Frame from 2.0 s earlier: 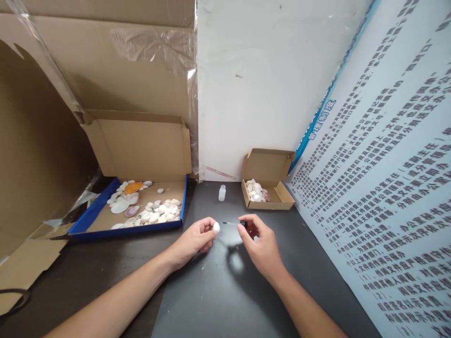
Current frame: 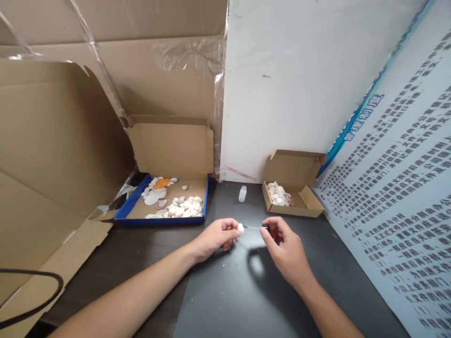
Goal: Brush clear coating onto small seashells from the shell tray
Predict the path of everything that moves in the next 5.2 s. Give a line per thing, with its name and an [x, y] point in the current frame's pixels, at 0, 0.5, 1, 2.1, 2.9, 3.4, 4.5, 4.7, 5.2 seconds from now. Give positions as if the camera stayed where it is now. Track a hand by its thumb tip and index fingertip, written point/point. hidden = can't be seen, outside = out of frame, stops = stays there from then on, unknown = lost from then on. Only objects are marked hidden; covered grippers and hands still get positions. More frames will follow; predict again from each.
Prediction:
right hand: [263, 227]/[264, 226] [264, 227]/[266, 227] [266, 226]/[266, 226] [261, 233]/[262, 230] [260, 232]/[262, 231] [257, 236]/[259, 233] [261, 235]/[261, 231] [261, 234]/[262, 230] [258, 237]/[259, 232]

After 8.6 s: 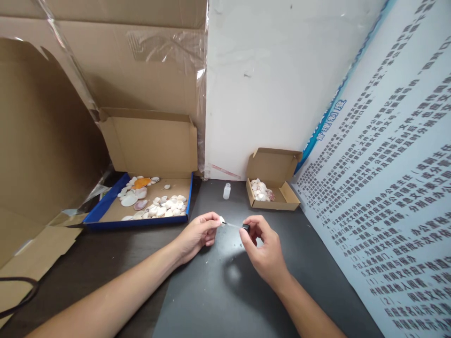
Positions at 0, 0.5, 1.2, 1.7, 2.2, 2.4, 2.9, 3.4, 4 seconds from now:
small white seashell: [221, 220] [219, 223] [219, 223] [219, 224] [221, 227] stops

